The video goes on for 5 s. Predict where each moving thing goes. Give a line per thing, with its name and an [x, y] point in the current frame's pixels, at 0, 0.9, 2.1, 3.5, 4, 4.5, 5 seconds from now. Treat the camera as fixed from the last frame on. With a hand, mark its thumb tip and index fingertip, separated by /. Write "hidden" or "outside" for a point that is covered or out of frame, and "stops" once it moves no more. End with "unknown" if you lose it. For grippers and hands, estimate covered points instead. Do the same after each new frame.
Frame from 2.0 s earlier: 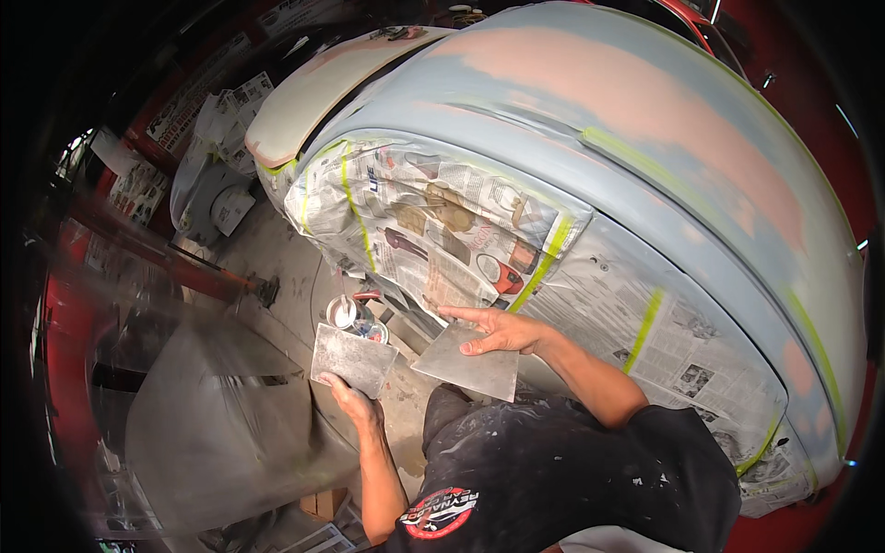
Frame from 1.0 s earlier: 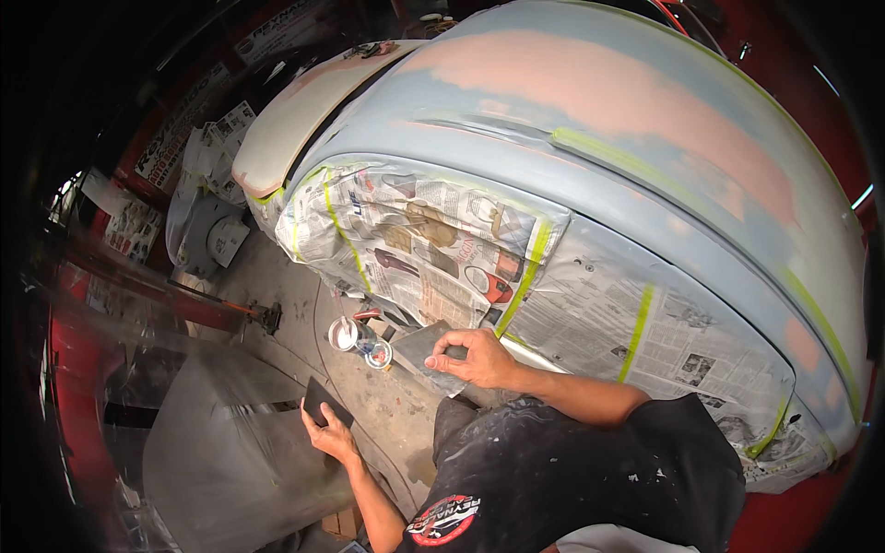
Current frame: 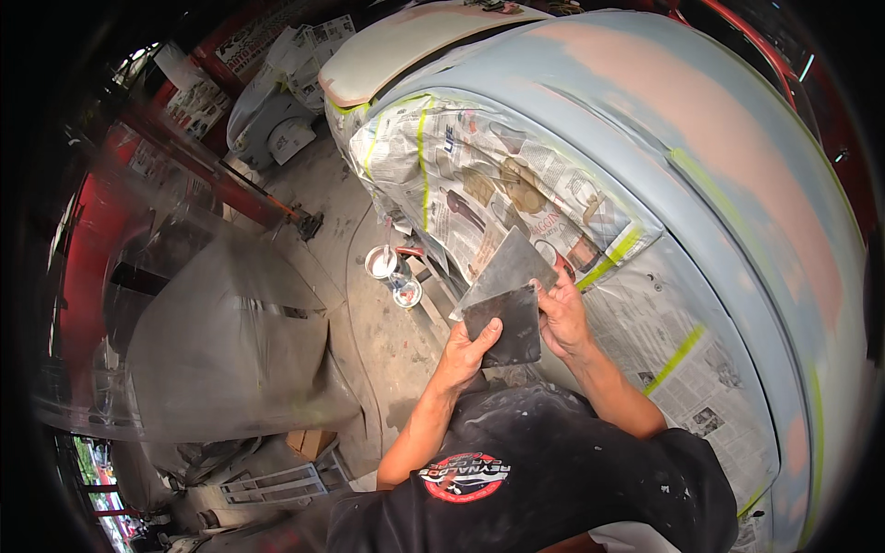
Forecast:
dark metal filler spreader: [503, 328] [323, 342] [340, 356] [342, 356] [348, 343] [366, 329] [369, 322]
silver metal filler spreader: [506, 276] [313, 302] [318, 341] [324, 357] [334, 341] [355, 326] [358, 318]
left hand: [497, 324]/[507, 320] [310, 342]/[311, 330] [324, 352]/[331, 350] [328, 356]/[336, 356] [334, 339]/[344, 342] [357, 327]/[364, 333] [361, 320]/[365, 326]
right hand: [535, 281]/[534, 265] [543, 314]/[552, 317] [717, 165]/[725, 165] [439, 320]/[445, 316] [428, 321]/[439, 318] [402, 279]/[409, 285] [394, 247]/[407, 245]

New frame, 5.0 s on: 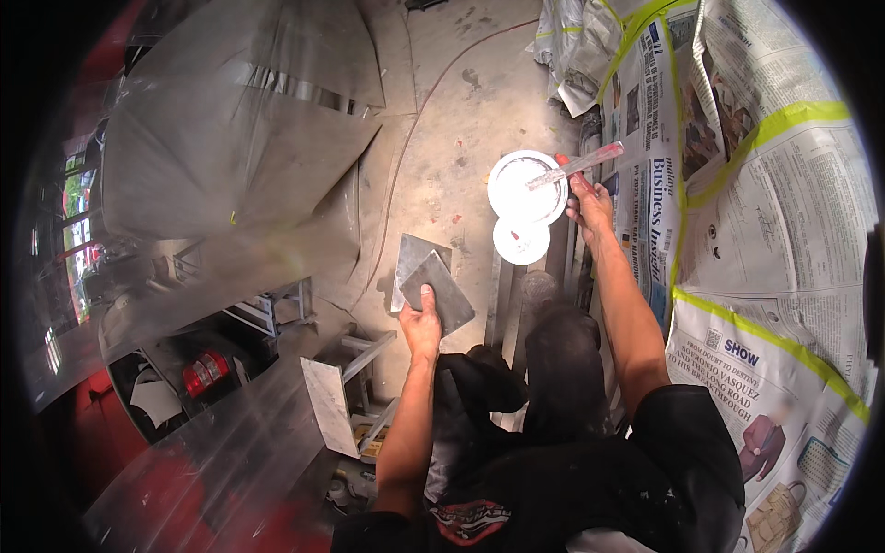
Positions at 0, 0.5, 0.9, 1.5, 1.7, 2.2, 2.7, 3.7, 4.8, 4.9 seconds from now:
dark metal filler spreader: [437, 293] [438, 223] [437, 236] [362, 293] [368, 316] [317, 339] [304, 353] [330, 337] [429, 334] [437, 334]
silver metal filler spreader: [419, 270] [422, 195] [417, 205] [330, 273] [334, 291] [281, 308] [284, 309] [291, 309] [398, 292] [415, 282]
left hand: [425, 287]/[424, 286] [422, 213]/[425, 209] [410, 223]/[420, 212] [343, 301]/[350, 286] [345, 325]/[341, 299] [298, 356]/[302, 338] [292, 366]/[294, 352] [305, 356]/[307, 338] [416, 335]/[411, 295] [426, 337]/[426, 297]
right hand: [572, 179]/[586, 182] [553, 164]/[560, 175] [570, 166]/[586, 185] [379, 241]/[392, 218] [362, 310]/[362, 281] [376, 332]/[400, 327] [429, 325]/[425, 314] [578, 130]/[583, 139] [459, 241]/[461, 226] [448, 269]/[440, 255]

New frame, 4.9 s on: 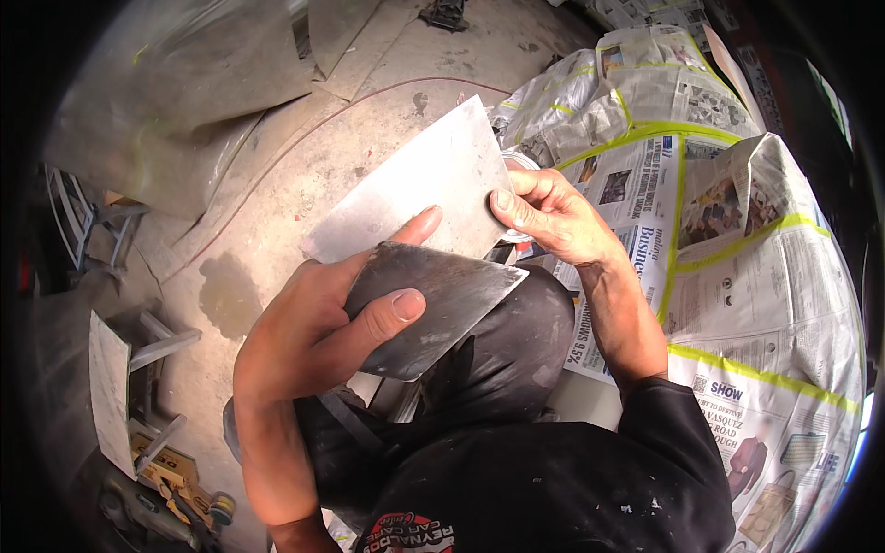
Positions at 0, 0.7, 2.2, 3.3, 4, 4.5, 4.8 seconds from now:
dark metal filler spreader: [426, 307] [284, 231] [289, 225] stops
silver metal filler spreader: [415, 194] [552, 179] [526, 188] [516, 193] stops
left hand: [421, 301]/[416, 231] [254, 194]/[276, 192] [274, 195]/[288, 203] [278, 191]/[294, 200] unknown
right hand: [492, 201]/[459, 184] [566, 174]/[568, 155] [542, 175]/[536, 172] [533, 180]/[527, 176] stops

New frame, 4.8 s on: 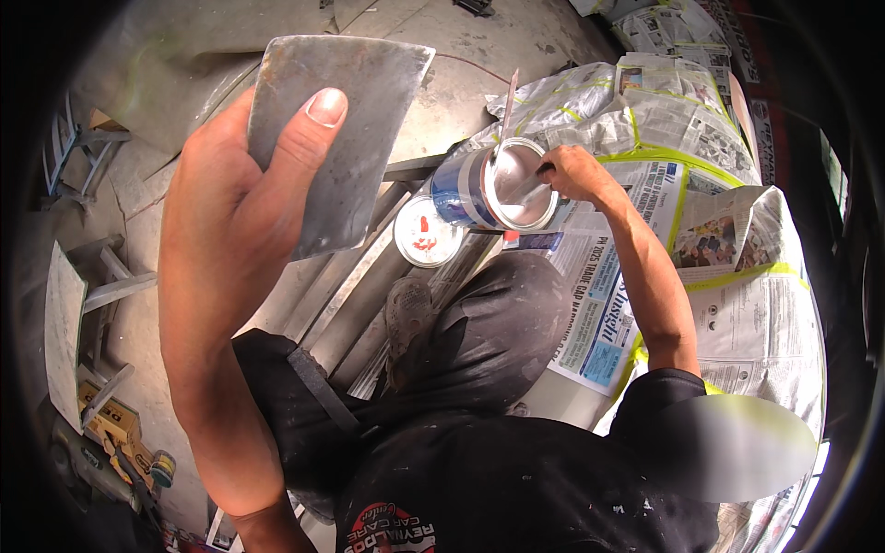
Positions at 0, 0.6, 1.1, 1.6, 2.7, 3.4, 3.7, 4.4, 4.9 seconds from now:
dark metal filler spreader: [333, 144] [340, 143] [344, 141] hidden [341, 139] [329, 132] [323, 133] [242, 175] [264, 154]
silver metal filler spreader: [526, 182] [539, 185] [526, 185] [523, 183] [522, 183] [583, 152] [575, 124] [502, 130] [514, 116]
right hand: [549, 176]/[540, 170] [563, 175]/[558, 172] [546, 177]/[542, 173] [545, 180]/[540, 175] [542, 182]/[536, 176] [612, 143]/[607, 143] [600, 141]/[603, 134] [513, 131]/[512, 130] [527, 112]/[531, 120]

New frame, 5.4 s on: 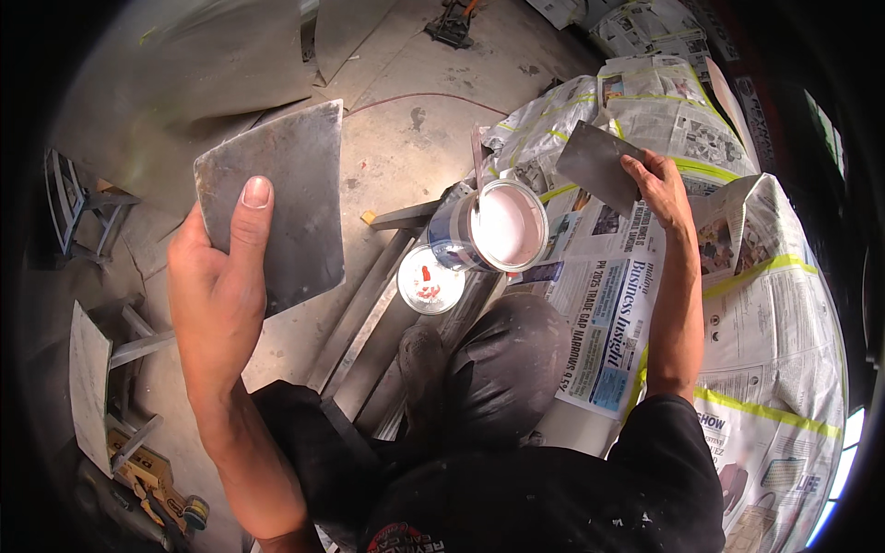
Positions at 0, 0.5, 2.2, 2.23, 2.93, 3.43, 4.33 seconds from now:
silver metal filler spreader: [603, 166] [521, 227] [503, 225] stops
left hand: [257, 176]/[271, 190] [259, 182]/[274, 191] [267, 187]/[259, 199] stops
right hand: [622, 160]/[623, 169] [535, 247]/[531, 227] [484, 245]/[487, 243] [484, 245]/[487, 243] [485, 245]/[488, 244] [481, 244]/[484, 241] [478, 249]/[483, 245]

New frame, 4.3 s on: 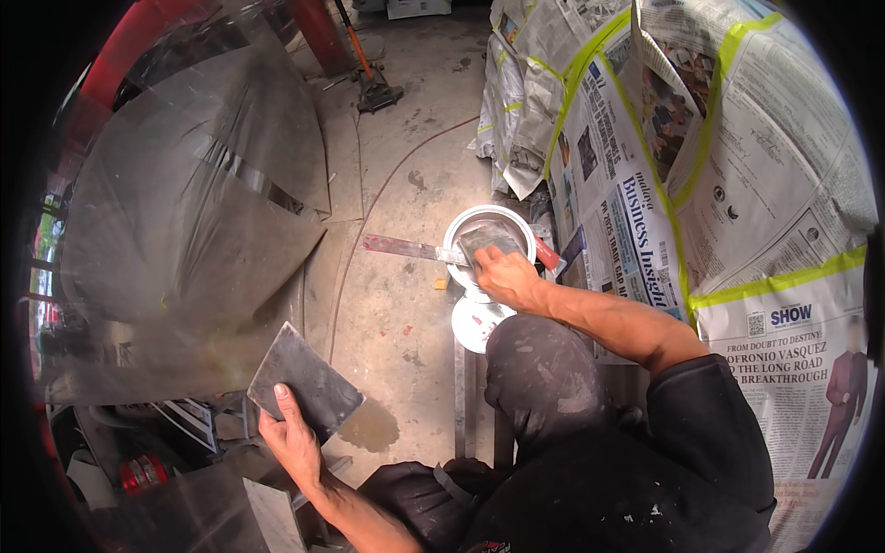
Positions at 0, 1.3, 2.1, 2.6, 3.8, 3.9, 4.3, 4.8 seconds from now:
dark metal filler spreader: [304, 386] [305, 396] [276, 390] [264, 390] [266, 396] [253, 407] [254, 399] [266, 404]
silver metal filler spreader: [489, 246] [468, 194] [459, 80] [310, 269] [351, 315] [357, 300] [322, 288] [289, 339]
left hand: [277, 386]/[287, 382] [299, 398]/[301, 397] [256, 393]/[273, 385] [245, 397]/[246, 380] [244, 410]/[239, 386] [234, 423]/[228, 398] [239, 410]/[234, 393] [251, 410]/[249, 389]
right hand: [487, 281]/[491, 274] [472, 178]/[475, 167] [479, 71]/[471, 60] [345, 270]/[325, 243] [340, 307]/[328, 276] [348, 290]/[336, 257] [321, 276]/[326, 256] [351, 328]/[280, 349]

